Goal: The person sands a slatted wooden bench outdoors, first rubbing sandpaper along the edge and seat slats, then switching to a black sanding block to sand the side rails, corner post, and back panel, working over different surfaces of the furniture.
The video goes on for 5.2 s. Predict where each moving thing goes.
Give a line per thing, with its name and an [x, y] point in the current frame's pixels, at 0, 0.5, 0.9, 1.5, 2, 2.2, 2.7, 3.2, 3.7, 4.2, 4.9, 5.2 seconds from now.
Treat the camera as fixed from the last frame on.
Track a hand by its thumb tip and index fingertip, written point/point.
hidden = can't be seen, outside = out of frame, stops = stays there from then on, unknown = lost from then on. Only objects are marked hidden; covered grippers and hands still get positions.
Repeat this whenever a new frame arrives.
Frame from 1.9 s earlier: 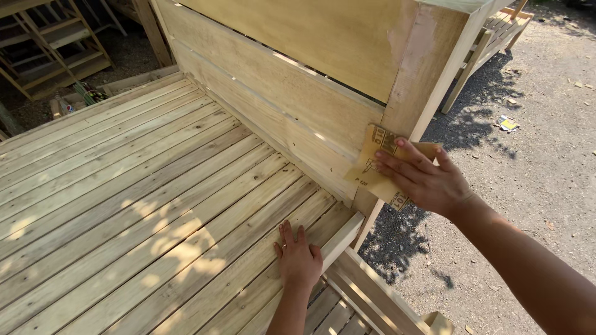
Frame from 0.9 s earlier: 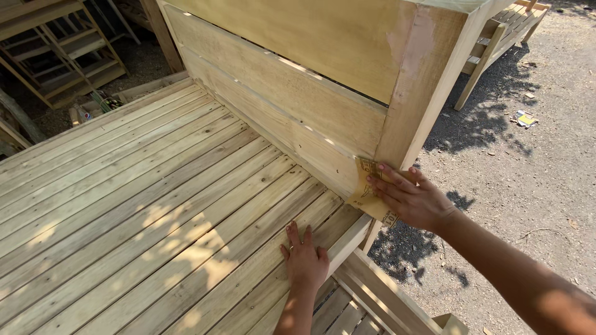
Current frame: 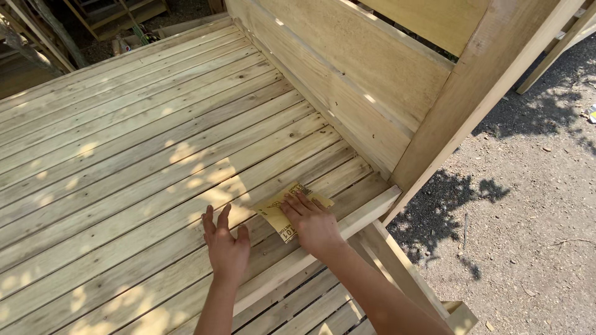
tan sandpaper sheet with black abrasive side: [291, 210] [246, 209] [319, 146] [282, 150] [312, 137] [195, 192] [276, 137] [292, 150] [324, 153] [345, 160] [263, 187] [262, 213]
left hand: [244, 228]/[230, 206] [189, 221]/[176, 209] [188, 235]/[172, 217] [186, 238]/[164, 222] [184, 238]/[159, 229] [181, 242]/[160, 232] [180, 243]/[155, 231] [180, 242]/[156, 230] [179, 241]/[161, 226] [185, 229]/[172, 219] [252, 193]/[254, 188] [262, 231]/[275, 200]
right hand: [309, 221]/[293, 204] [259, 222]/[239, 201] [298, 159]/[300, 140] [272, 170]/[268, 147] [297, 155]/[291, 132] [214, 203]/[192, 190] [266, 152]/[263, 134] [281, 164]/[274, 145] [306, 169]/[301, 147] [323, 173]/[317, 153] [274, 187]/[272, 187] [357, 173]/[356, 176]

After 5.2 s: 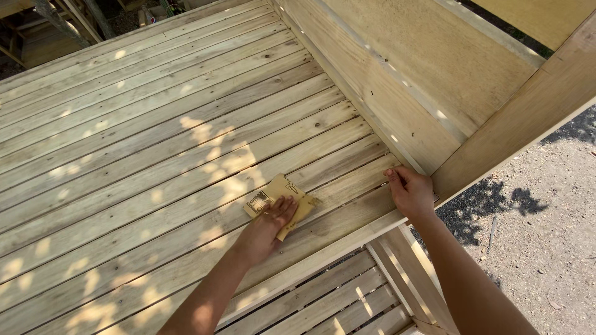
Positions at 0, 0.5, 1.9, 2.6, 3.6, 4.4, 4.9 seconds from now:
tan sandpaper sheet with black abrasive side: [282, 206] [354, 193] [343, 224] [380, 202] [336, 173] [332, 170] [332, 170]
left hand: [281, 225]/[297, 193] [341, 226]/[361, 203] [356, 252]/[367, 237] [394, 227]/[400, 214] [393, 194]/[386, 164] [403, 216]/[421, 205] [411, 217]/[431, 204]
right hand: [387, 170]/[386, 173] [423, 185]/[411, 185] [438, 190]/[425, 190] [498, 222]/[473, 221] [439, 195]/[432, 191] [447, 205]/[441, 200] [453, 205]/[445, 200]

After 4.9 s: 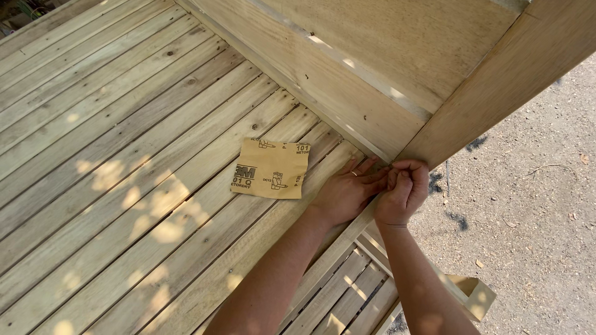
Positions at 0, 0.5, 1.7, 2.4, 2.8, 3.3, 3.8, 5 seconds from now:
tan sandpaper sheet with black abrasive side: [271, 168] [271, 168] [271, 168] [286, 150] [322, 177] [285, 150] [274, 159] [325, 185]
left hand: [368, 191]/[385, 173] [357, 171]/[358, 143] [440, 160]/[434, 159] [308, 171]/[306, 140] [326, 190]/[344, 163] [313, 165]/[329, 139] [301, 162]/[302, 131] [351, 211]/[364, 183]
right hand: [405, 170]/[397, 167] [402, 170]/[397, 166] [393, 161]/[389, 158] [393, 161]/[386, 158] [393, 164]/[385, 162] [389, 165]/[381, 162] [385, 164]/[376, 163] [398, 161]/[389, 159]

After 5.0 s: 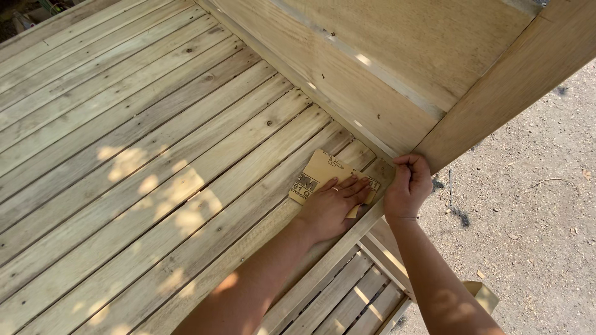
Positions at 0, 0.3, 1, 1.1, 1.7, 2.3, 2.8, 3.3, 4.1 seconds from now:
tan sandpaper sheet with black abrasive side: [333, 186] [346, 168] [341, 174] [348, 166] [338, 174] [323, 184] [316, 177] [325, 168] [321, 165]
left hand: [357, 214]/[371, 186] [370, 199]/[379, 166] [364, 204]/[380, 182] [372, 193]/[389, 172] [359, 200]/[372, 173] [343, 209]/[361, 184] [336, 196]/[350, 169] [345, 186]/[358, 160] [342, 180]/[354, 154]
right hand: [405, 166]/[397, 164] [407, 167]/[398, 164] [404, 166]/[396, 162] [403, 166]/[395, 162] [399, 163]/[392, 159] [405, 166]/[397, 161] [398, 164]/[391, 160] [387, 163]/[384, 162] [386, 154]/[383, 155]

